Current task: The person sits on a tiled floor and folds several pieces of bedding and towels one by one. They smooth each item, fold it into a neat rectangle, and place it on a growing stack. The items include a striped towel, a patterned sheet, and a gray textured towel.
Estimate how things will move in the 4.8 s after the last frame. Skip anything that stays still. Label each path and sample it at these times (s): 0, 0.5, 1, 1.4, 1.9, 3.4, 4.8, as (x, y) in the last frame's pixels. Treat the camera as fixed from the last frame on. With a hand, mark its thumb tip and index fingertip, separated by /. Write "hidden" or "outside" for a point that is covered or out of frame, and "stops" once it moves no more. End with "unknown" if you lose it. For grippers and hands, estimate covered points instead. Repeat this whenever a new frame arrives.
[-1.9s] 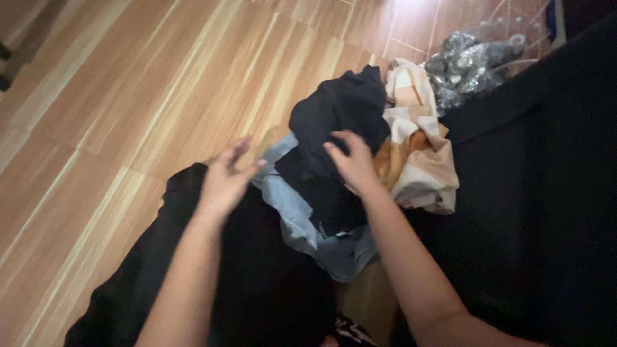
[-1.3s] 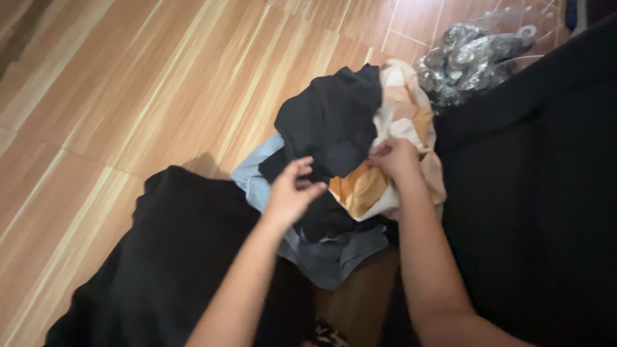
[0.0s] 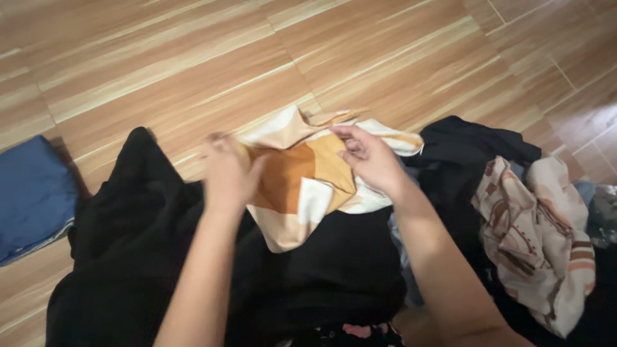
orange and white checkered pillowcase: (308, 178) (270, 178) (229, 193) (198, 167) (192, 179) (187, 140) (225, 188)
left hand: (271, 154)/(239, 132) (251, 145)/(261, 153) (200, 148)/(215, 150) (80, 134)/(103, 121) (185, 140)/(197, 141) (90, 147)/(84, 139) (140, 169)/(150, 170)
right hand: (339, 156)/(332, 133) (269, 179)/(270, 143) (222, 158)/(223, 145) (314, 66)/(315, 54) (213, 157)/(192, 120) (262, 30)/(262, 34) (291, 137)/(306, 127)

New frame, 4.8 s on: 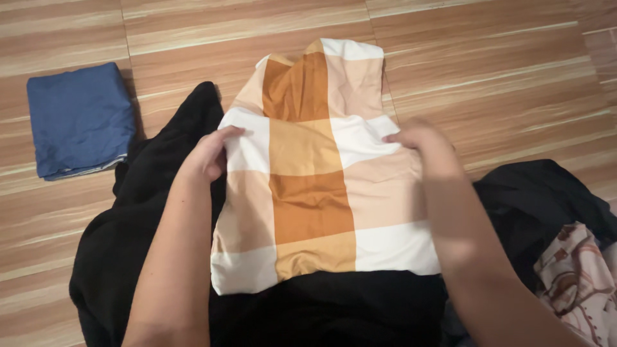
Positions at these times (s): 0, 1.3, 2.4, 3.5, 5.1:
orange and white checkered pillowcase: (313, 173) (322, 105) (315, 47) (319, 157) (311, 21)
left hand: (241, 132)/(245, 134) (188, 78)/(176, 95) (51, 21)/outside (323, 174)/(317, 165) (211, 9)/outside
right hand: (383, 137)/(398, 131) (513, 18)/(506, 19) outside (334, 176)/(336, 164) unknown

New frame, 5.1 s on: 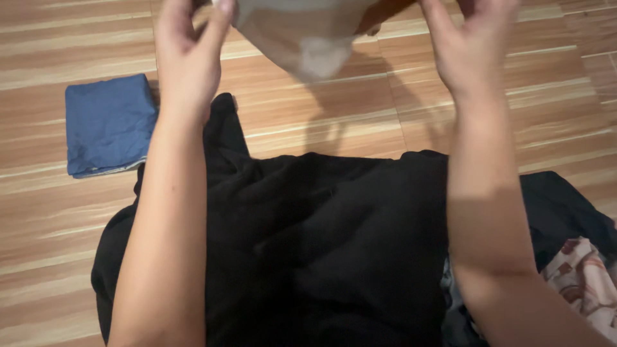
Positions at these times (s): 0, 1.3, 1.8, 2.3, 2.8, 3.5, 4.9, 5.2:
orange and white checkered pillowcase: (313, 34) (301, 166) (305, 170) (298, 171) (296, 168) (297, 175) (299, 175) (297, 170)
left hand: (230, 23)/(224, 10) (304, 124)/(298, 120) (320, 105)/(323, 96) (324, 109)/(314, 105) (306, 79)/(300, 84) (318, 108)/(317, 102) (329, 121)/(316, 120) (304, 66)/(300, 61)

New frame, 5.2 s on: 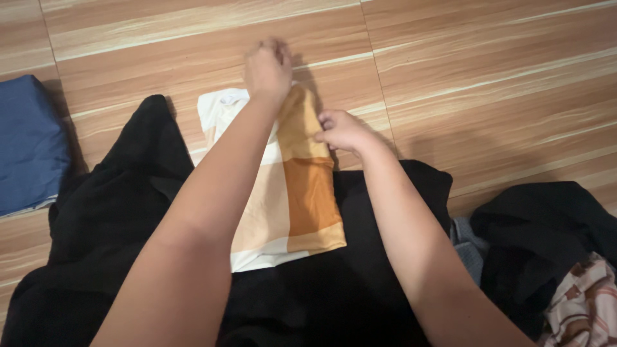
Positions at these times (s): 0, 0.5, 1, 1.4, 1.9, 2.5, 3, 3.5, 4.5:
orange and white checkered pillowcase: (284, 183) (282, 182) (283, 180) (287, 177) (293, 165) (280, 121) (272, 115) (277, 113) (216, 96)
left hand: (287, 54)/(282, 47) (293, 146)/(294, 117) (281, 140)/(279, 107) (268, 147)/(247, 109) (279, 283)/(295, 241) (218, 121)/(189, 95) (211, 126)/(189, 117) (280, 113)/(276, 81) (167, 126)/(178, 113)
right hand: (313, 138)/(315, 127) (293, 101)/(301, 99) (303, 84)/(305, 68) (290, 158)/(303, 101) (323, 255)/(320, 241) (299, 99)/(324, 68) (314, 87)/(330, 66) (279, 115)/(287, 76) (234, 80)/(236, 57)

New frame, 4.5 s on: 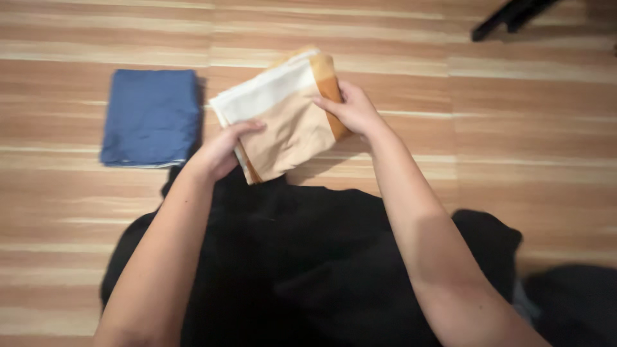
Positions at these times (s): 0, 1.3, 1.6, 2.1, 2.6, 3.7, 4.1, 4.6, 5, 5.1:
orange and white checkered pillowcase: (280, 118) (131, 134) (134, 186) stops
cream rainbow-print pillowcase: outside outside outside outside outside (393, 113) (353, 200) (351, 188) (346, 175) (339, 164)
left hand: (261, 122)/(266, 116) (178, 151)/(164, 130) (251, 132)/(245, 103) (575, 243)/(606, 220) outside (360, 141)/(367, 103) (308, 288)/(297, 305) (311, 178)/(284, 169) (300, 139)/(303, 140) (269, 105)/(277, 101)
right hand: (313, 99)/(316, 84) (191, 168)/(195, 129) (316, 150)/(343, 115) outside outside (587, 246)/(614, 219) (442, 226)/(437, 208) (390, 209)/(396, 200) (460, 177)/(457, 171) (492, 163)/(491, 151)

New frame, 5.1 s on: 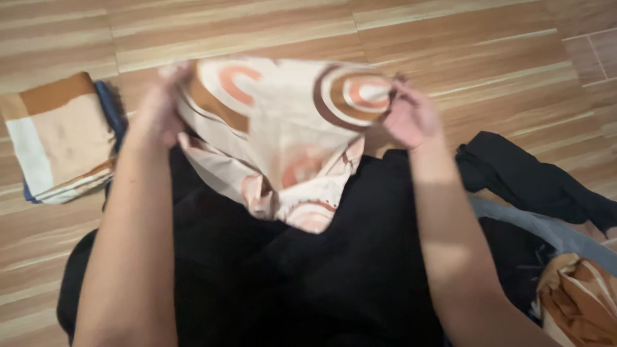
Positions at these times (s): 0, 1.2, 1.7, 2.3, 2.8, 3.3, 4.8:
cream rainbow-print pillowcase: (284, 130) (269, 145) (270, 65) (285, 130) (263, 24) (275, 152) (253, 127)
left hand: (188, 67)/(197, 65) (166, 72)/(164, 51) (114, 16)/outside (161, 108)/(157, 91) (12, 35)/(17, 33) (169, 202)/(174, 187) (215, 118)/(205, 98)
right hand: (404, 87)/(401, 76) (372, 71)/(343, 78) (420, 27)/(392, 30) (386, 86)/(380, 102) (479, 7)/(466, 16) (396, 159)/(393, 162) (291, 96)/(296, 77)

